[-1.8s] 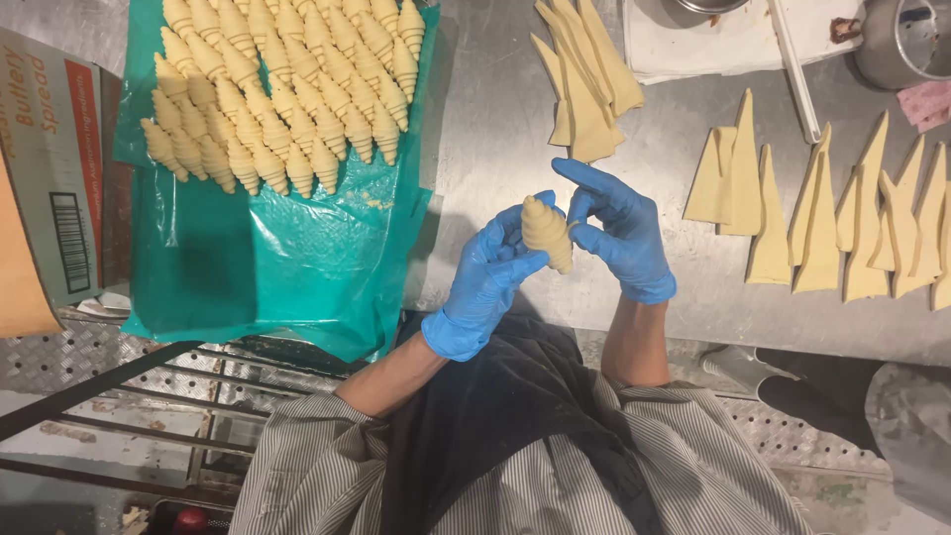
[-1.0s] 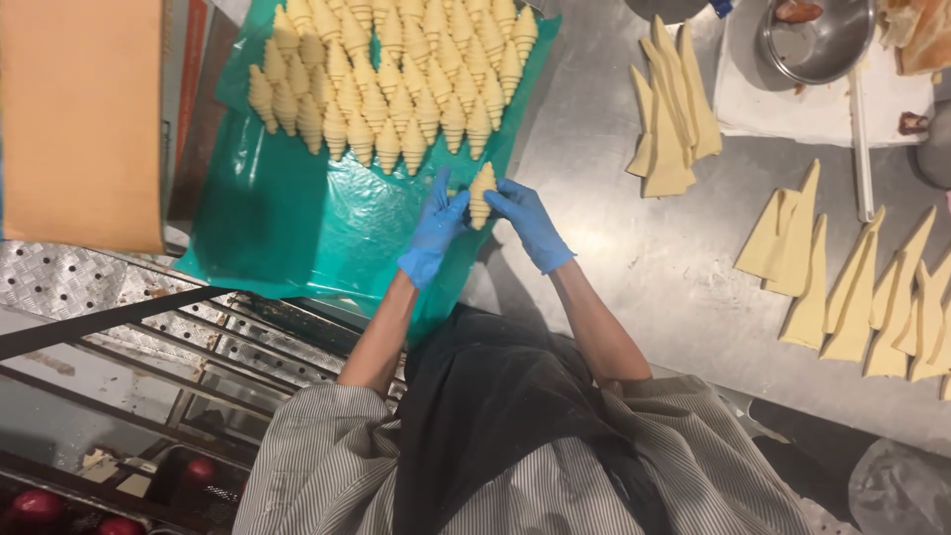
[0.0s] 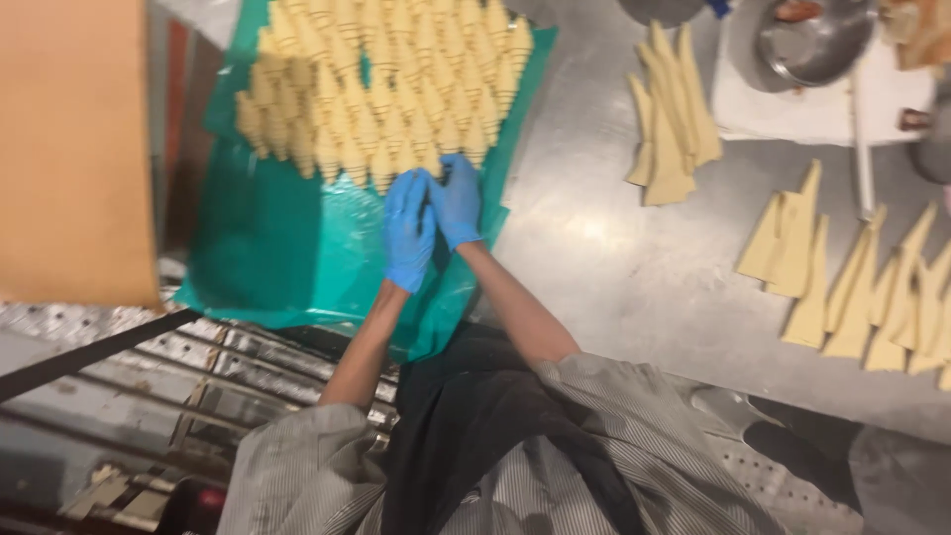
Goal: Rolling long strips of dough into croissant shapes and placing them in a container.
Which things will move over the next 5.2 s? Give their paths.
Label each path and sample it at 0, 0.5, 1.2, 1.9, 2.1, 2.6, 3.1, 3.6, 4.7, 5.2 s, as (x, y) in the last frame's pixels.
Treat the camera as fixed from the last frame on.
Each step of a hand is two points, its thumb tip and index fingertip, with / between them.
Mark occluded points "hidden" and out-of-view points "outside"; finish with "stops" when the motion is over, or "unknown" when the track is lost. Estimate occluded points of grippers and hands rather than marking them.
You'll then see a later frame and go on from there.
piece of croissant dough: (701, 111) (701, 111) (701, 111) (701, 111) (683, 93) (684, 86) (691, 95) (693, 97) (753, 63) (565, 244)
flat dough triangle: hidden hidden hidden hidden (678, 98) (679, 91) (686, 99) (689, 100) (751, 71) (567, 235)
left hand: (427, 207)/(421, 175) (489, 330)/(473, 334) (448, 352)/(439, 370) (426, 349)/(425, 371) (422, 346)/(422, 369) (431, 362)/(426, 383) (440, 326)/(436, 323) (477, 311)/(474, 309) (551, 265)/(553, 264) (604, 243)/(592, 256)
right hand: (426, 172)/(444, 162) (692, 167)/(721, 143) (677, 151)/(687, 116) (681, 152)/(689, 119) (684, 155)/(689, 121) (677, 152)/(694, 102) (690, 161)/(704, 123) (692, 156)/(705, 120) (785, 63)/(769, 68) (609, 256)/(604, 246)

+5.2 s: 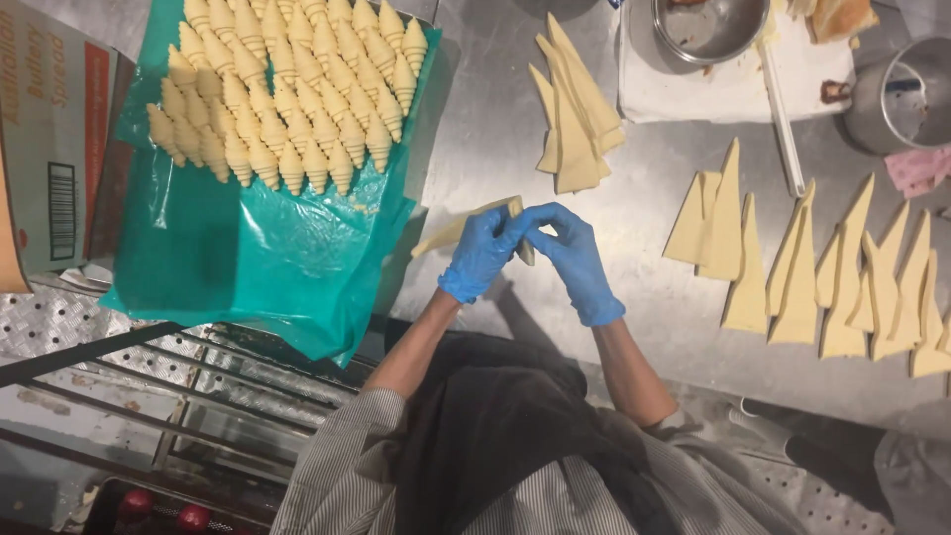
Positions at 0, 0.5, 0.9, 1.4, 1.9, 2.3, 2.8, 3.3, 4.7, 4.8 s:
piece of croissant dough: (483, 220) (504, 256) (507, 252) (498, 243) (496, 258) (480, 262) (456, 245) (425, 260) (478, 234) (477, 234)
flat dough triangle: (490, 214) (508, 258) (511, 254) (508, 245) (509, 260) (494, 264) (518, 212) hidden (585, 92) (585, 92)
left hand: (526, 219)/(521, 235) (514, 254)/(513, 256) (516, 270)/(511, 264) (505, 267)/(500, 269) (487, 261)/(474, 266) (476, 255)/(476, 239) (431, 249)/(437, 242) (408, 267)/(411, 257) (500, 334)/(494, 291) (498, 325)/(488, 275)
right hand: (530, 232)/(525, 223) (520, 250)/(509, 248) (526, 252)/(517, 250) (517, 267)/(516, 254) (525, 257)/(520, 248) (509, 258)/(510, 237) (551, 199)/(536, 196) (622, 19)/outside (477, 191)/(465, 195) (476, 192)/(464, 196)

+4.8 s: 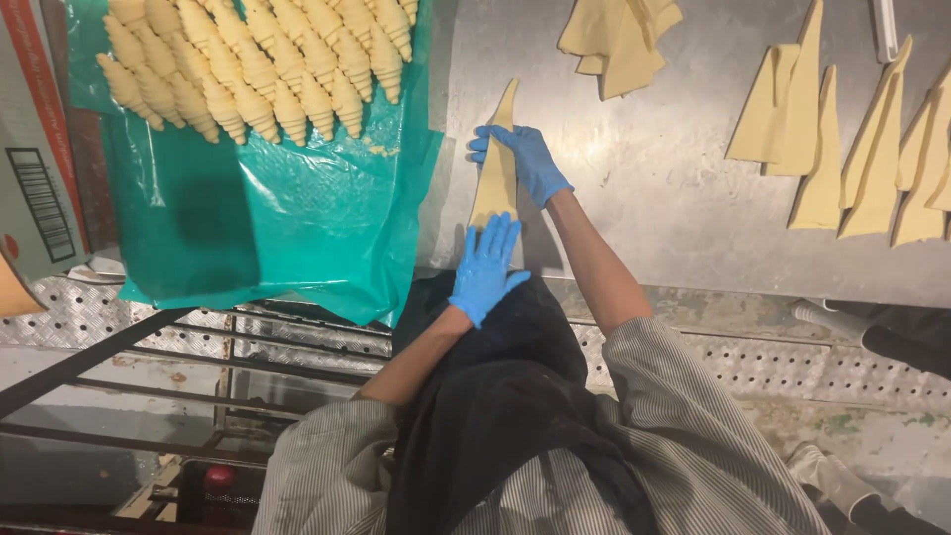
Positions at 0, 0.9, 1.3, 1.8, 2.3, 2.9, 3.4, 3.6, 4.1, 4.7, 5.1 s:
piece of croissant dough: (498, 175) (512, 120) (510, 106) (515, 146) (515, 146) (500, 151) (495, 150) (496, 148) (494, 143) stops
left hand: (528, 274)/(514, 222) (533, 264)/(518, 209) (532, 256)/(516, 202) (514, 250)/(475, 196) (511, 276)/(482, 205) (488, 284)/(490, 223) (489, 283)/(488, 217) (487, 266)/(490, 210) (490, 263)/(490, 203) (485, 230)/(490, 192) (484, 216)/(491, 184)
right hand: (492, 127)/(479, 133) outside outside (557, 66)/(562, 33) (518, 259)/(541, 220) (487, 266)/(498, 224) (486, 254)/(498, 212) (487, 249)/(498, 207) (490, 243)/(499, 200) (493, 230)/(498, 189) (496, 210)/(496, 194)

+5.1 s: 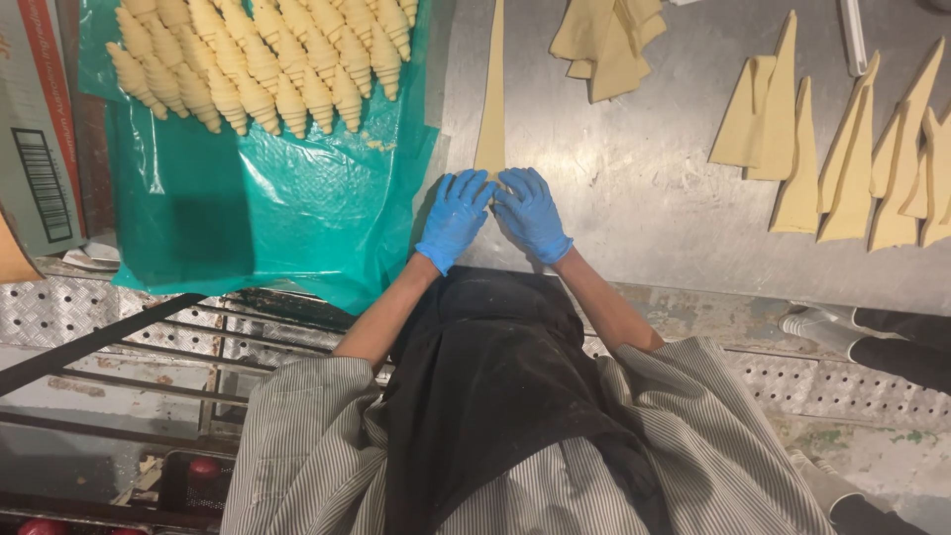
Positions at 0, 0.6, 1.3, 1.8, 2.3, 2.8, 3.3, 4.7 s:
piece of croissant dough: (490, 141) (489, 137) (487, 136) (489, 124) (505, 155) (546, 211) (568, 237) (563, 241)
left hand: (484, 214)/(491, 183) (482, 203)/(487, 183) (480, 195)/(488, 174) (484, 179)/(503, 146) (492, 154)/(502, 136) (527, 215)/(537, 191) (555, 243)/(569, 207) (551, 262)/(564, 216)
right hand: (495, 207)/(496, 190) (488, 206)/(490, 186) (487, 196)/(489, 170) (491, 180)/(494, 151) (505, 174)/(519, 78) (550, 234)/(534, 150) (583, 270)/(570, 173) (576, 268)/(567, 171)

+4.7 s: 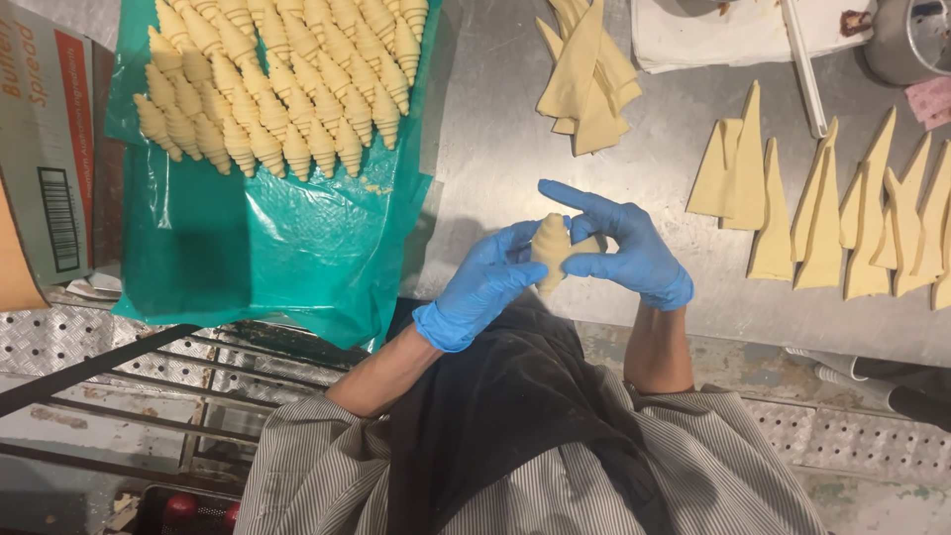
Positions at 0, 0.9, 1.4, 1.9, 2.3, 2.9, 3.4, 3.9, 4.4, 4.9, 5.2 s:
piece of croissant dough: (551, 251) (552, 252) (552, 247) (556, 248) (553, 247) (556, 246) (554, 234) (530, 224) (426, 182) (391, 122) (389, 116)
left hand: (540, 268)/(551, 227) (541, 266)/(552, 232) (541, 264)/(551, 227) (540, 261)/(554, 228) (544, 262)/(552, 220) (543, 258)/(554, 222) (538, 250)/(545, 214) (516, 245)/(520, 201) (402, 188)/(394, 161) (381, 173)/(376, 148) (383, 163)/(381, 140)
right hand: (563, 273)/(554, 186) (565, 265)/(556, 186) (567, 259)/(560, 182) (569, 256)/(568, 181) (570, 258)/(564, 181) (573, 248)/(579, 175) (570, 234)/(577, 168) (544, 226)/(546, 161) (428, 186)/(422, 182) (381, 132)/(404, 129) (380, 127)/(403, 119)

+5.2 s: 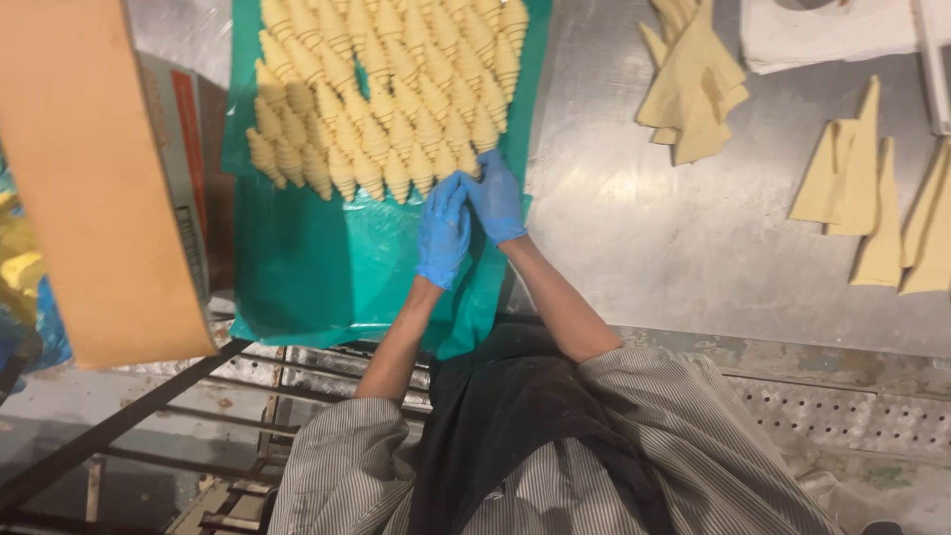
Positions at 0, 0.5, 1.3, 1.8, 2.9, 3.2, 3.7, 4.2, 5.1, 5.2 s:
piece of croissant dough: (468, 160) (467, 185) stops
flat dough triangle: (676, 82) (676, 82) (626, 173) (591, 260) (562, 243) (566, 223) (564, 207) (579, 220) stops
left hand: (464, 207)/(463, 186) (458, 203)/(447, 184) (591, 230)/(601, 216) (585, 292)/(579, 266) (599, 333)/(581, 283) (600, 335)/(581, 285) (599, 329)/(583, 281) (580, 320)/(540, 272) (578, 353)/(572, 291) (578, 350)/(572, 290)
right hand: (461, 172)/(481, 162) (655, 127)/(691, 112) (627, 215)/(632, 203) (608, 229)/(578, 239) (558, 189)/(548, 189) (568, 114)/(559, 121) (565, 27)/(556, 39) (604, 231)/(611, 202) (573, 332)/(583, 291) (572, 332)/(582, 290)

